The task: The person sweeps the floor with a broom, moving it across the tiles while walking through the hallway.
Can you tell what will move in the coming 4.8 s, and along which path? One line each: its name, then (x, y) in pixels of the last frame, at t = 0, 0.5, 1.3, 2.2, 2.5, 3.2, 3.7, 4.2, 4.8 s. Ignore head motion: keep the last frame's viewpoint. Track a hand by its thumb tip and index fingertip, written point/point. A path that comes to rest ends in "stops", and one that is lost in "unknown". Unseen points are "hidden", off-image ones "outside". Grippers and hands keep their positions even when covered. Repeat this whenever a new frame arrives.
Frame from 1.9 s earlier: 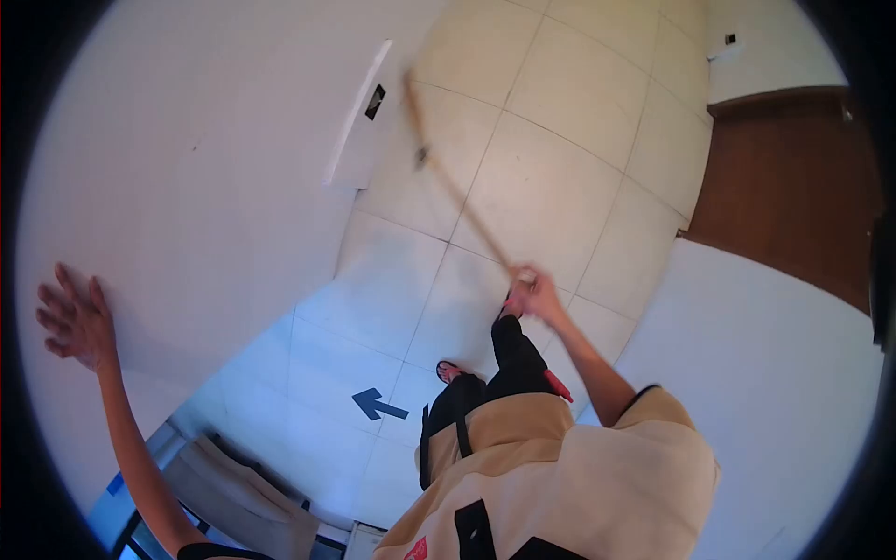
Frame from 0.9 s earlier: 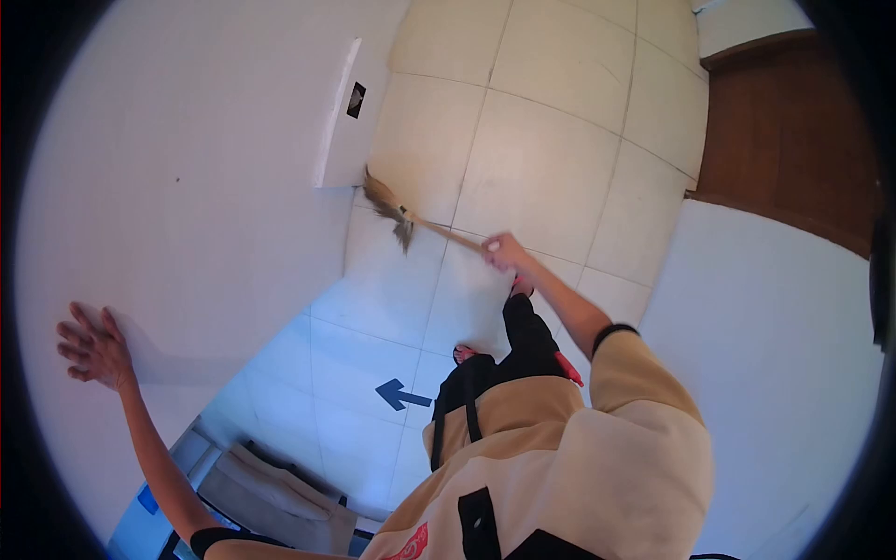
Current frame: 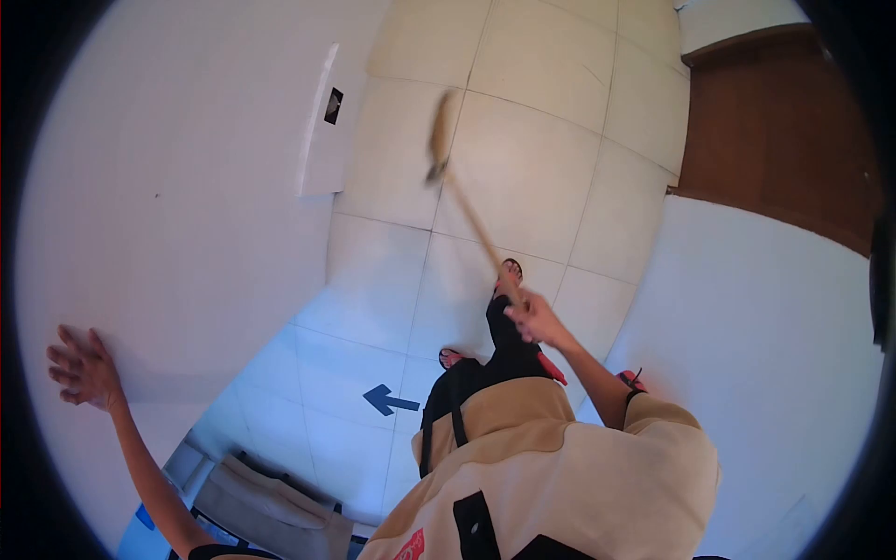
straw broom with wooden handle: (458, 193) (557, 107) (491, 236) (610, 373) (666, 195) (633, 215) outside (662, 112) outside
left hand: (96, 329)/(61, 325) (95, 325)/(62, 322) (94, 325)/(62, 321) (90, 243)/(58, 317) unknown
right hand: (510, 306)/(510, 296) (570, 177)/(569, 172) (557, 253)/(551, 249) (601, 400)/(600, 405) (634, 214)/(635, 214) (622, 232)/(625, 237) (670, 34)/(665, 34) (684, 167)/(680, 171) outside

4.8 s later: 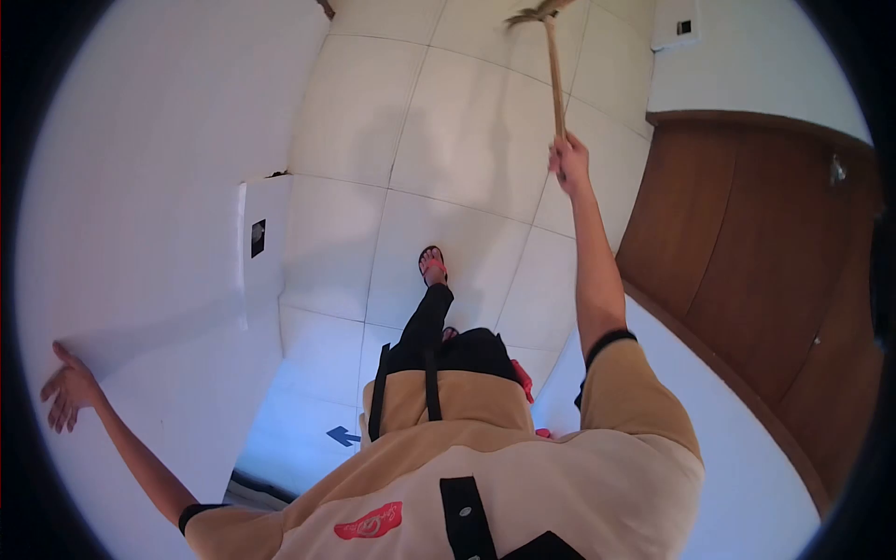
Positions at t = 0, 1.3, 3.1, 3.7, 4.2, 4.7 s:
straw broom with wooden handle: (553, 56) (402, 59) (462, 28) (605, 29) (641, 205) (665, 61)
right hand: (556, 143)/(555, 139) (508, 113)/(500, 109) (522, 56)/(517, 56) (648, 140)/(651, 129) (621, 211)/(623, 210) (668, 131)/(670, 129)

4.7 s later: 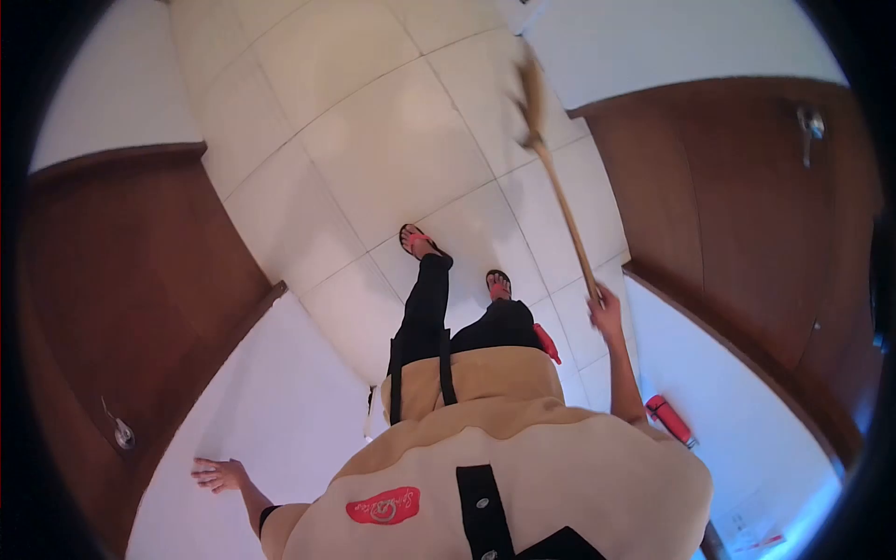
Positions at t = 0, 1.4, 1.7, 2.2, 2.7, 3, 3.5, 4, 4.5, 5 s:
straw broom with wooden handle: (549, 165) (475, 37) outside outside outside outside outside (337, 81) hidden outside
left hand: (226, 463)/(193, 458) (272, 362)/(254, 372) (305, 275)/(307, 289) (352, 248)/(364, 263) (357, 265)/(368, 277) (377, 240)/(391, 248) (462, 191)/(475, 193) (489, 131)/(503, 134) (444, 30)/(461, 30) (424, 28)/(436, 22)
right hand: (589, 299)/(592, 281) (480, 43)/(485, 42) outside outside outside outside outside (365, 26)/(366, 34) outside outside

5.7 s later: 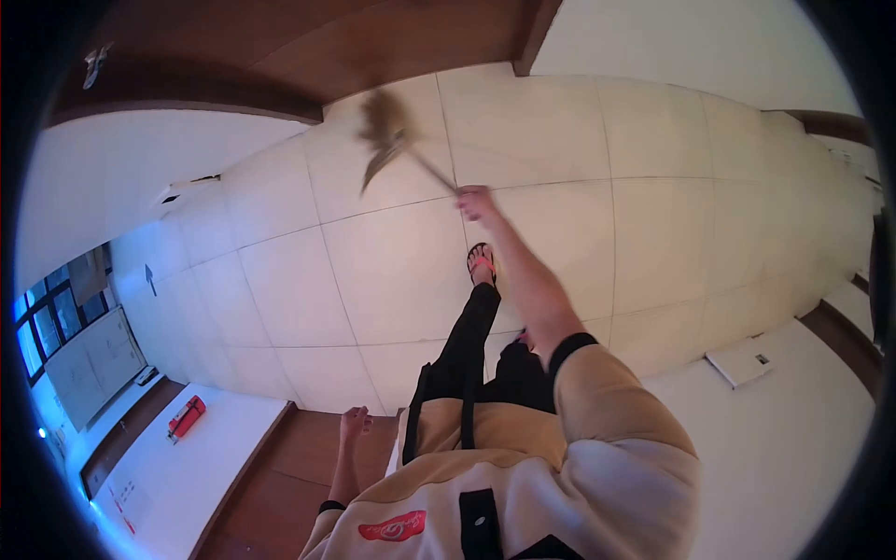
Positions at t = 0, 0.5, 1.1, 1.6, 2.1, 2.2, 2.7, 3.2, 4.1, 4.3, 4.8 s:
straw broom with wooden handle: (409, 151) (670, 189) (630, 186) (727, 206) (750, 142) (783, 175) (767, 135) (755, 148) (733, 225) (796, 264) (731, 341)
left hand: (364, 408)/(368, 413) (378, 378)/(379, 383) (454, 279)/(448, 283) unknown
right hand: (458, 198)/(455, 190) (659, 322)/(667, 312) (658, 268)/(656, 259) (724, 312)/(722, 299) (753, 195)/(751, 191) (771, 200)/(771, 198) (757, 180)/(755, 175) (745, 195)/(744, 191) (730, 283)/(728, 280) (779, 273)/(777, 276) (682, 409)/(678, 409)

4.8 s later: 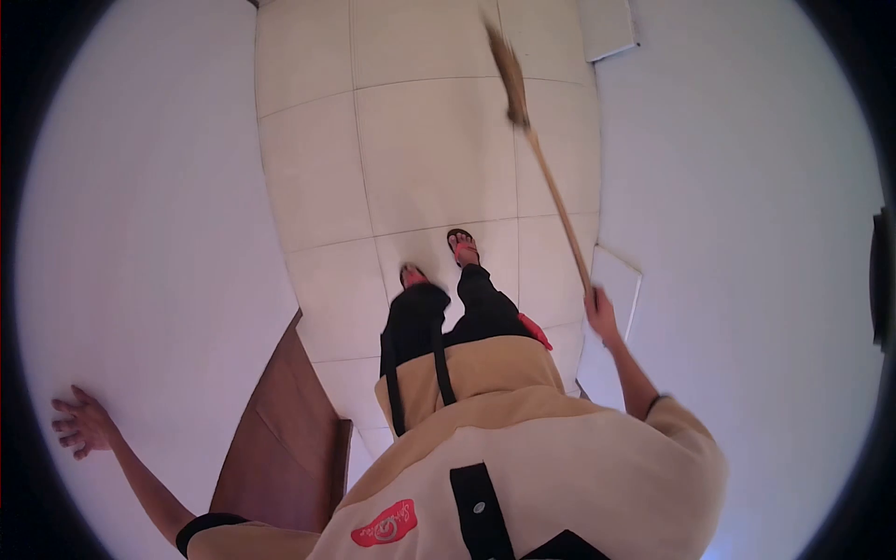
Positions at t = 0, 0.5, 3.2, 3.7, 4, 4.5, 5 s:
straw broom with wooden handle: (539, 154) (518, 224) hidden hidden hidden (546, 128) outside
right hand: (587, 297)/(590, 292) (518, 214)/(518, 217) unknown

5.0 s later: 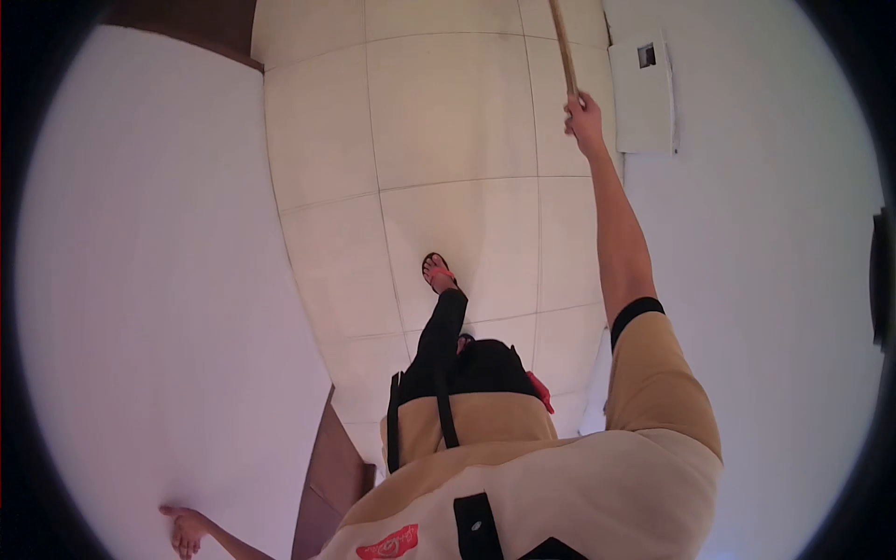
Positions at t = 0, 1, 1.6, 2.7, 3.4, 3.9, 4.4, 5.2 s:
straw broom with wooden handle: (563, 39) outside outside outside outside (536, 32) (492, 73) (424, 409)
right hand: (570, 98)/(569, 99) outside outside/(430, 3) outside outside (580, 166)/(585, 155) (409, 70)/(416, 72) (372, 387)/(366, 387)

